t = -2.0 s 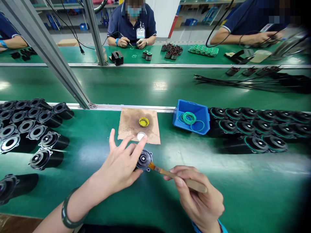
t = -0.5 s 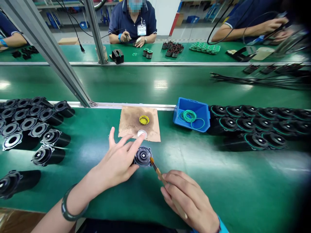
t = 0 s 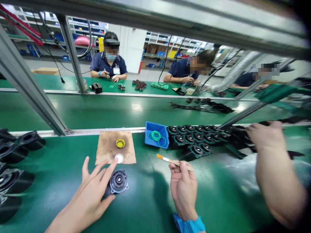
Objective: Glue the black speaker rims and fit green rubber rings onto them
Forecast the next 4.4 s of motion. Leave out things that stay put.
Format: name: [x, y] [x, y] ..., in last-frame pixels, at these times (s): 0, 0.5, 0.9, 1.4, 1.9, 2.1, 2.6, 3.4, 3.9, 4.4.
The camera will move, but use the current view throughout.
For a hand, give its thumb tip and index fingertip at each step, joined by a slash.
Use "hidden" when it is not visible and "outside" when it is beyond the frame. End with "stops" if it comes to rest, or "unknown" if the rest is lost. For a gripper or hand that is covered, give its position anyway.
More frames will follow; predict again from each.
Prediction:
black round speaker housing: [118, 182] [117, 185] [117, 184] [117, 182] [117, 182] [117, 182] [118, 182] [118, 183] [122, 183] [104, 187]
brush with darker wooden handle: [174, 162] [156, 192] [146, 199] [146, 212] [142, 210] [147, 208] [142, 213] [143, 209] [181, 209] [239, 223]
left hand: [107, 187]/[118, 159] [110, 192]/[117, 161] [112, 194]/[117, 162] [117, 193]/[116, 161] [113, 191]/[119, 160] [114, 189]/[120, 160] [116, 189]/[119, 161] [119, 191]/[118, 160] [118, 190]/[121, 160] [149, 183]/[151, 150]
right hand: [182, 162]/[179, 164] [160, 193]/[159, 194] [147, 200]/[144, 201] [146, 212]/[142, 210] [141, 210]/[138, 211] [145, 208]/[143, 208] [142, 212]/[139, 214] [141, 209]/[139, 211] [176, 207]/[178, 208] [223, 208]/[225, 207]

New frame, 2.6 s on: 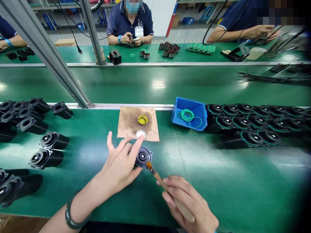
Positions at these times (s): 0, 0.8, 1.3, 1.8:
black round speaker housing: [142, 157] [143, 158] [147, 159] [128, 160]
brush with darker wooden handle: [170, 191] [173, 188] [229, 202] outside
left hand: [138, 162]/[142, 136] [142, 164]/[142, 136] [140, 163]/[145, 136] [176, 163]/[186, 129]
right hand: [170, 191]/[167, 191] [170, 188]/[167, 189] [220, 198]/[225, 200] [301, 216]/[309, 217]

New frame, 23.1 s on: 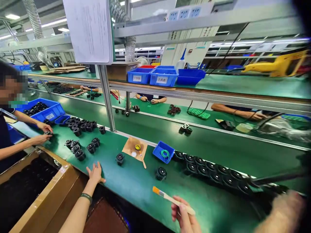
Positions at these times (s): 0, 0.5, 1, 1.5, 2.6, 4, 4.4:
brush with pale wooden handle: hidden [145, 144] [142, 142] [143, 142] [140, 148] [139, 155] [136, 153]
left hand: [104, 177]/[101, 165] [103, 173]/[103, 160] [113, 153]/[114, 148] [109, 155]/[111, 151] [110, 158]/[113, 153] [121, 163]/[123, 154] [121, 162]/[124, 153]

